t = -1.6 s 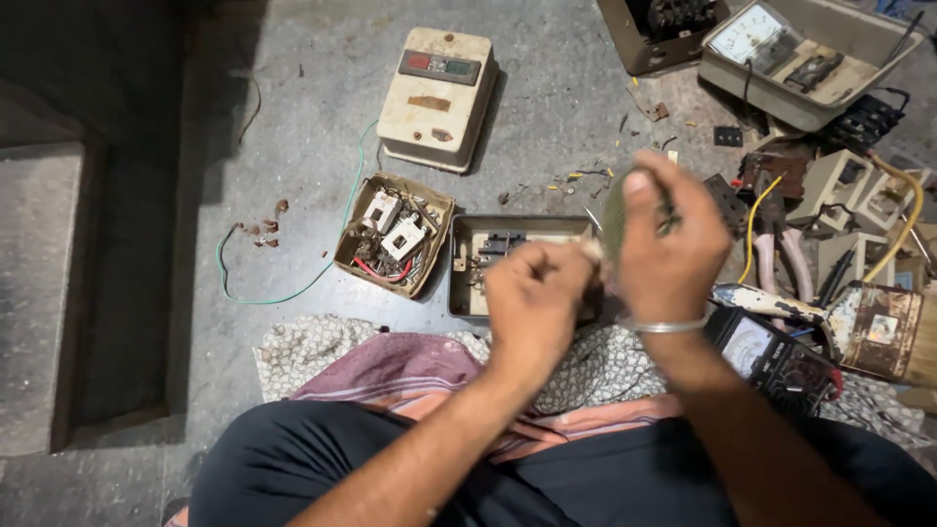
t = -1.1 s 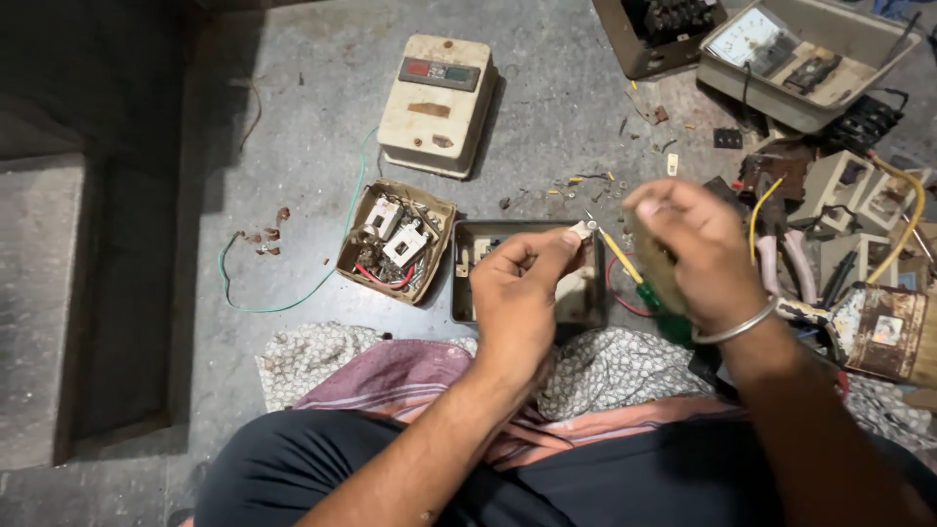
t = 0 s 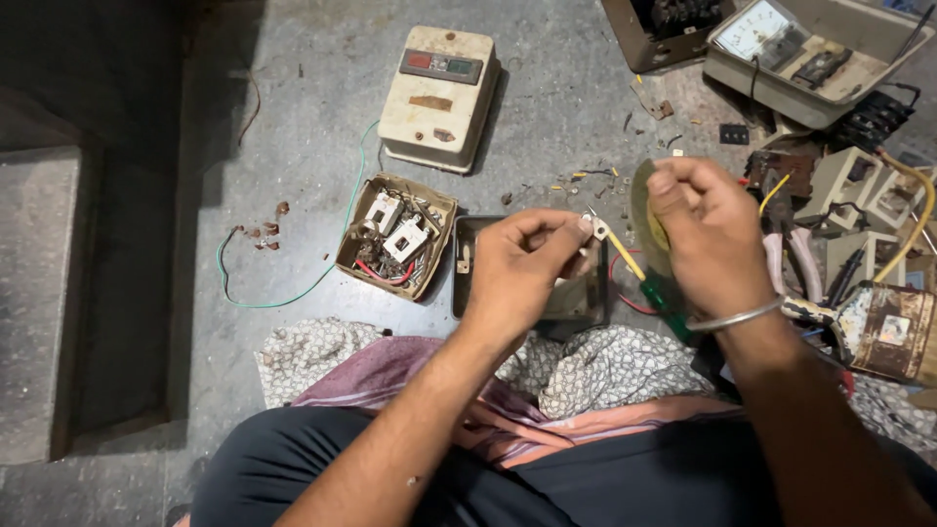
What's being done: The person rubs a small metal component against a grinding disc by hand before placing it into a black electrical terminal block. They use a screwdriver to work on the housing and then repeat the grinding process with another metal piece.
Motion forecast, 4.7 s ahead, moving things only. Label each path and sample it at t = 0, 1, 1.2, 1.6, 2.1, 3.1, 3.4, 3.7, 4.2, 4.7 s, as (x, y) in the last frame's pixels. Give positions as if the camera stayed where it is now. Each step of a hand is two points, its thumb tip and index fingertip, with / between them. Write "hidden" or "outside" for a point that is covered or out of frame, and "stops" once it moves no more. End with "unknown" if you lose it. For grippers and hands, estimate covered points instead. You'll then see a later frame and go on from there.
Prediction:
green grinding disc with yellow label: (653, 224) (639, 224) (623, 238) (628, 236) (612, 245) (616, 236) (616, 238) (628, 225) (609, 246) (622, 241)
small flat metal contact piece: (597, 228) (591, 226) (578, 216) (581, 218) (570, 215) (571, 221) (573, 226) (587, 244) (569, 221) (580, 228)
left hand: (583, 229)/(591, 230) (583, 233)/(591, 227) (573, 226)/(583, 222) (567, 213)/(580, 230) (560, 220)/(568, 225) (564, 224)/(572, 231) (565, 227)/(573, 232) (573, 238)/(579, 238) (565, 227)/(572, 234) (573, 232)/(580, 236)
right hand: (651, 185)/(642, 181) (632, 199)/(657, 174) (618, 209)/(643, 189) (621, 208)/(639, 185) (608, 218)/(627, 198) (616, 207)/(636, 192) (612, 212)/(632, 195) (626, 199)/(650, 184) (609, 215)/(635, 198) (628, 206)/(651, 193)

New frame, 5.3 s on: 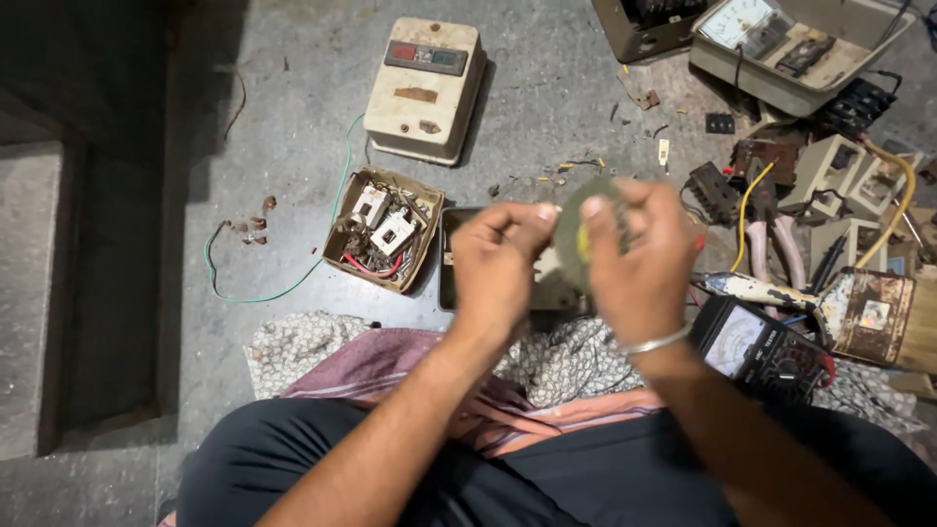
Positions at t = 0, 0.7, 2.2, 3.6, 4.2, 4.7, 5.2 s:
green grinding disc with yellow label: (593, 234) (604, 220) (604, 232) (591, 247) (583, 248) (581, 256) (583, 259)
right hand: (599, 194)/(621, 181) (601, 194)/(621, 177) (613, 195)/(637, 179) (605, 198)/(633, 193) (592, 206)/(617, 193) stops

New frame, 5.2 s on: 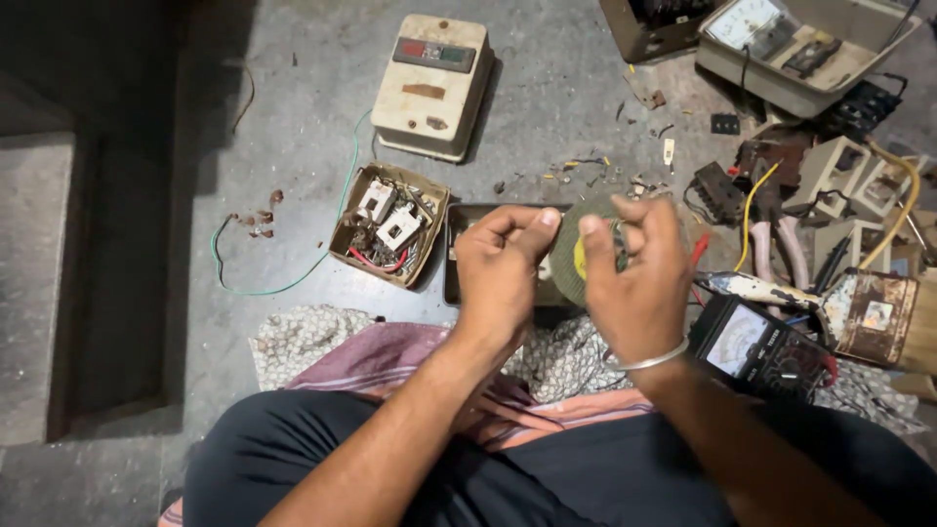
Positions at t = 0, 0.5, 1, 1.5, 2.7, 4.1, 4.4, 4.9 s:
green grinding disc with yellow label: (590, 252) (586, 252) (596, 250) (701, 206) (635, 210) (611, 210) (608, 211) (601, 221)
small flat metal contact piece: (559, 217) (556, 211) (560, 219) (586, 227) (579, 211) (559, 204) (557, 202) (553, 199)
left hand: (554, 213)/(561, 220) (551, 208)/(557, 215) (554, 217)/(562, 222) (566, 217)/(581, 226) (552, 206)/(563, 208) (517, 183)/(579, 199) (526, 188)/(586, 208) (486, 169)/(570, 189)
right hand: (598, 206)/(627, 193) (598, 205)/(625, 195) (615, 209)/(641, 197) (729, 149)/(704, 172) (656, 182)/(629, 172) (615, 198)/(625, 159) (610, 199)/(616, 164) (613, 196)/(623, 156)

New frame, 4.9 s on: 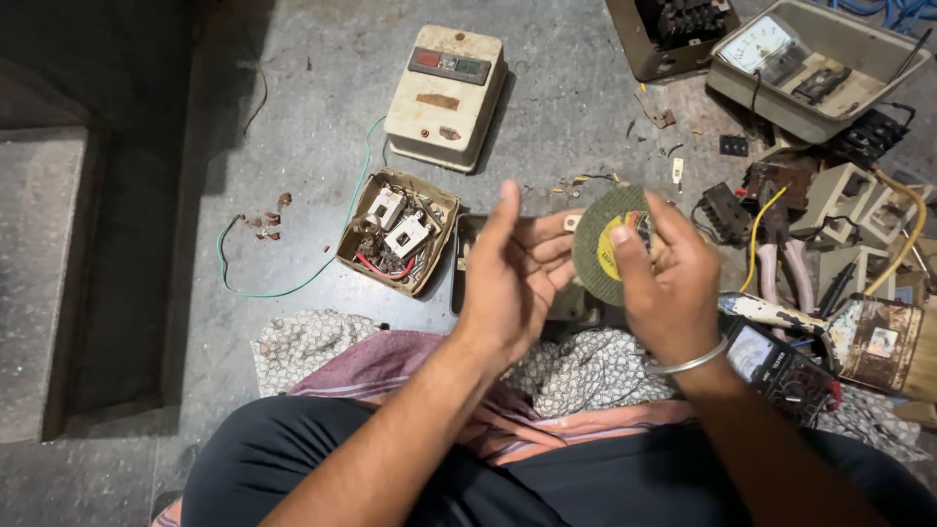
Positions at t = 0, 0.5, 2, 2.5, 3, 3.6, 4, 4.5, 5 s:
green grinding disc with yellow label: (618, 246) (639, 232) (584, 259) (588, 256) (594, 241) (596, 247) (592, 250) stops
small flat metal contact piece: (572, 222) (586, 233) (587, 219) (599, 219) (600, 222) (601, 225) (602, 227) (605, 217) hidden
left hand: (509, 190)/(588, 213) (579, 235)/(599, 232) (590, 265)/(593, 225) (596, 270)/(595, 218) (595, 272)/(597, 217) (593, 273)/(596, 217) (592, 272)/(593, 220) (590, 275)/(589, 221) (595, 278)/(597, 225)
right hand: (631, 222)/(641, 183) (656, 210)/(667, 181) (613, 243)/(598, 219) (600, 226)/(619, 199) (605, 233)/(614, 221) (607, 232)/(612, 224) stops

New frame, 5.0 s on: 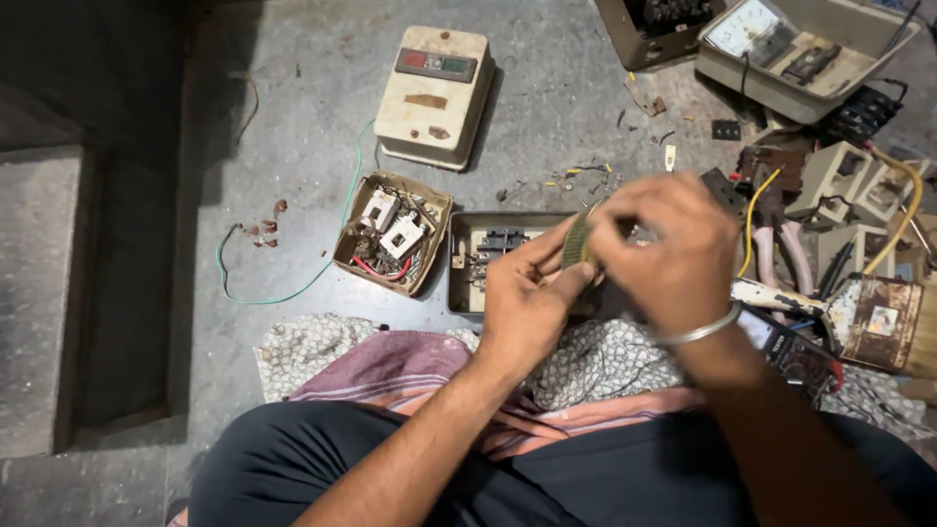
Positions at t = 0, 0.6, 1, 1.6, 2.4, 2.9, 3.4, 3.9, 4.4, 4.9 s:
green grinding disc with yellow label: (583, 247) (574, 242) (581, 252) (573, 248) (595, 255) (587, 267) (589, 276) (587, 267) (644, 277) (649, 286)
small flat metal contact piece: hidden hidden hidden hidden (609, 208) (607, 214) (588, 226) (579, 222) (589, 223) (595, 217)
left hand: (589, 269)/(588, 216) (581, 268)/(584, 217) (582, 270)/(582, 222) (576, 264)/(577, 219) (582, 268)/(586, 220) (549, 267)/(568, 239) (575, 236)/(579, 237) (564, 228)/(572, 236) (566, 234)/(568, 223) (576, 232)/(583, 230)
right hand: (594, 224)/(602, 221) (590, 229)/(597, 221) (588, 234)/(589, 234) (583, 232)/(585, 227) (622, 209)/(626, 186) (618, 222)/(629, 207) (601, 241)/(606, 217) (611, 241)/(599, 224) (644, 209)/(612, 231) (613, 211)/(597, 213)

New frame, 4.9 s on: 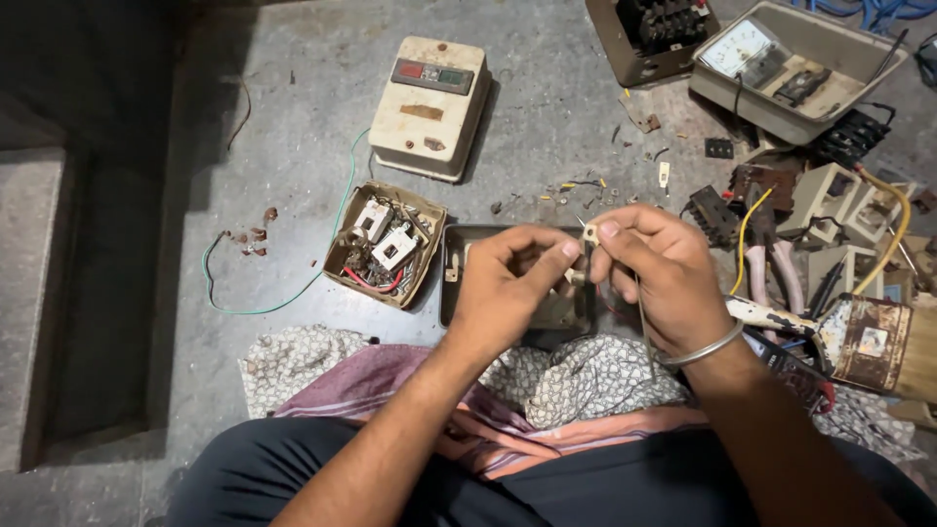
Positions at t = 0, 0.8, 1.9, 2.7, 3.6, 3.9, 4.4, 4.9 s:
green grinding disc with yellow label: (644, 305) (631, 323) (647, 291) (609, 266) (609, 245) (610, 243) (603, 248) (469, 186)
small flat metal contact piece: (590, 234) (573, 243) (573, 249) (568, 241) (550, 227) (558, 234) (550, 225) (424, 193)
left hand: (572, 250)/(578, 247) (556, 246)/(573, 252) (558, 243)/(568, 245) (557, 243)/(564, 245) (534, 233)/(544, 229) (542, 237)/(553, 235) (535, 230)/(544, 229) (412, 199)/(418, 198)
right hand: (608, 229)/(592, 230) (591, 244)/(584, 243) (635, 240)/(629, 216) (612, 213)/(626, 198) (605, 225)/(626, 190) (603, 225)/(636, 178) (594, 234)/(628, 184) (465, 181)/(486, 146)

